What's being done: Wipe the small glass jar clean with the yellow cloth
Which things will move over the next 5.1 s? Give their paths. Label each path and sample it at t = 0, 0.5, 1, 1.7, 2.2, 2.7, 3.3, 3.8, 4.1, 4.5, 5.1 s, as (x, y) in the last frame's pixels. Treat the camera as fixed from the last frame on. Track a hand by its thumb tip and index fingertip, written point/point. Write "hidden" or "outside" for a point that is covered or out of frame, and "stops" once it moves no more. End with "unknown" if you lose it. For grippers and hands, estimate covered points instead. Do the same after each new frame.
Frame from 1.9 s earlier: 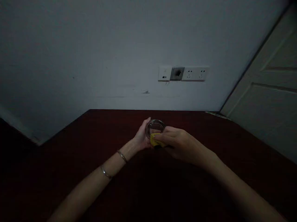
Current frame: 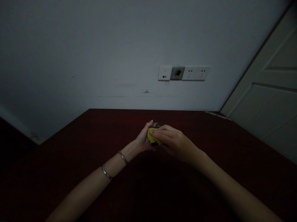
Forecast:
yellow cloth: (154, 136) (157, 142) (161, 133) (162, 130) (157, 143) (161, 128) (163, 135) (157, 144) (161, 131) (154, 149) (155, 137)
left hand: (153, 122)/(159, 133) (148, 119)/(158, 132) (148, 121)/(159, 135) (149, 121)/(163, 135) (143, 119)/(158, 130) (150, 121)/(163, 136) (148, 122)/(161, 134) (147, 121)/(161, 130) (150, 122)/(162, 135) (148, 121)/(161, 129) (150, 122)/(162, 131)
right hand: (158, 142)/(149, 136) (165, 144)/(152, 144) (167, 137)/(155, 133) (167, 134)/(157, 130) (164, 146)/(152, 145) (166, 133)/(157, 127) (168, 137)/(158, 134) (163, 147)/(152, 146) (166, 134)/(159, 131) (159, 151)/(149, 148) (159, 141)/(152, 137)

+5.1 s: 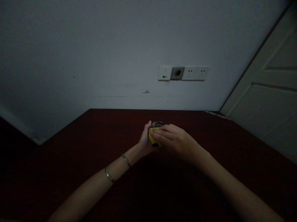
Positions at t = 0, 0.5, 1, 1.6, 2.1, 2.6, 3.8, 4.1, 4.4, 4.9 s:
small round glass jar: (157, 128) (154, 129) (155, 133) (154, 131) (155, 136) (154, 129) stops
yellow cloth: (155, 136) (159, 137) (160, 132) (159, 139) (164, 129) (160, 135) (162, 126) (163, 130) (162, 133) (162, 137)
left hand: (150, 122)/(162, 131) (146, 119)/(157, 128) (149, 122)/(161, 136) (146, 122)/(159, 131) (150, 123)/(160, 134) (148, 122)/(157, 130) (147, 121)/(157, 130) (149, 121)/(158, 127) stops
right hand: (159, 141)/(152, 137) (164, 139)/(156, 138) (166, 134)/(158, 130) (165, 142)/(154, 138) (161, 137)/(152, 131) (158, 141)/(150, 137) (152, 139)/(148, 126) (154, 140)/(147, 131) (152, 145)/(147, 137) (153, 149)/(148, 146)

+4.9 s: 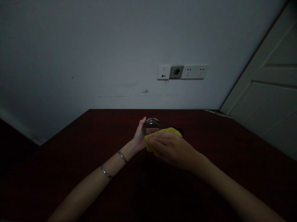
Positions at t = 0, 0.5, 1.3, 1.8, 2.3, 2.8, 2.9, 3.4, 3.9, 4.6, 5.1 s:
small round glass jar: (152, 128) (156, 134) (155, 130) (153, 131) (158, 137) (149, 128) (150, 128) (154, 129) (156, 132) (153, 131) (157, 141)
yellow cloth: (161, 137) (159, 127) (152, 141) (166, 133) (161, 129) (159, 132) (158, 133) (149, 142) (155, 133) (176, 123) (174, 126)
left hand: (145, 118)/(157, 127) (151, 121)/(160, 134) (148, 120)/(158, 129) (147, 120)/(159, 131) (154, 125)/(167, 137) (143, 119)/(152, 126) (143, 119)/(153, 126) (146, 120)/(157, 127) (151, 123)/(160, 135) (158, 137)/(156, 125) (161, 154)/(158, 133)
right hand: (152, 150)/(147, 146) (162, 132)/(156, 124) (154, 147)/(152, 146) (168, 140)/(161, 132) (164, 136)/(157, 128) (159, 138)/(155, 132) (158, 139)/(155, 134) (152, 147)/(149, 142) (156, 141)/(152, 133) (173, 126)/(170, 120) (173, 128)/(170, 123)

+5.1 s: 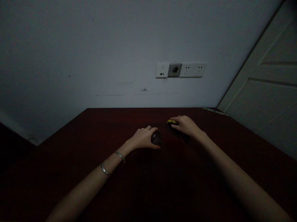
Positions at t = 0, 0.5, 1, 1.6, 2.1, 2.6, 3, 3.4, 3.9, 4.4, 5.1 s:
small round glass jar: (156, 138) (158, 140) (158, 141) (158, 141) (156, 143) (156, 143) (156, 143) (156, 143) (157, 142) (158, 140) (204, 130)
yellow cloth: (173, 123) (174, 123) (174, 123) (174, 123) (179, 125) (151, 163) (153, 172) (156, 169) stops
left hand: (160, 150)/(157, 130) (161, 153)/(159, 132) (162, 153)/(159, 132) (162, 153)/(159, 134) (159, 158)/(158, 127) (145, 149)/(150, 124) (147, 145)/(148, 131) (151, 153)/(152, 134) (153, 151)/(154, 137) (154, 149)/(155, 136) (206, 138)/(200, 130)
right hand: (172, 124)/(169, 120) (172, 125)/(169, 120) (172, 125)/(170, 121) (172, 124)/(170, 121) (174, 120)/(172, 117) (154, 174)/(152, 170) (155, 178)/(149, 163) (168, 149)/(166, 133) (162, 153)/(159, 136) (162, 151)/(159, 136) (211, 138)/(204, 125)

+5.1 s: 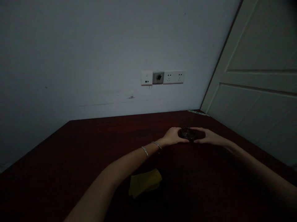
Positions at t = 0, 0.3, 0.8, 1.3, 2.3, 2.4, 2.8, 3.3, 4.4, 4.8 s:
left hand: (190, 143)/(185, 135) (192, 144)/(186, 137) (192, 144)/(186, 137) (192, 145)/(187, 138) (173, 138)/(170, 127) (162, 134)/(162, 127) (138, 137)/(140, 132) (141, 136)/(140, 131) (141, 136)/(141, 130) (143, 134)/(138, 126)
right hand: (195, 142)/(188, 129) (197, 142)/(190, 130) (196, 143)/(190, 131) (197, 144)/(190, 131) (200, 140)/(197, 139) (189, 138)/(186, 134) (150, 142)/(148, 134) (149, 140)/(149, 134) (150, 140)/(147, 129) (156, 141)/(154, 125)

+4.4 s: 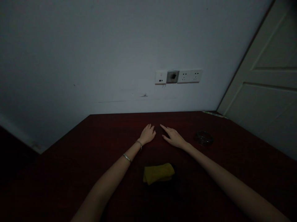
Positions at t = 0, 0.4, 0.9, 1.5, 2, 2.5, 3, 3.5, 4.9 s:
small round glass jar: (203, 139) (203, 139) (203, 139) (209, 138) (199, 133) (145, 130) (128, 136) (127, 137) (129, 138)
left hand: (155, 132)/(154, 127) (157, 130)/(152, 123) (186, 141)/(180, 129) (211, 146)/(203, 136) (200, 142)/(195, 132) (143, 138)/(144, 128) (127, 143)/(128, 132) (125, 144)/(127, 133) (136, 160)/(141, 157)
right hand: (164, 136)/(161, 125) (170, 137)/(169, 121) (215, 143)/(221, 125) (211, 146)/(208, 133) (200, 141)/(199, 129) (145, 139)/(147, 126) (129, 144)/(133, 131) (127, 145)/(132, 133) (152, 171)/(147, 169)

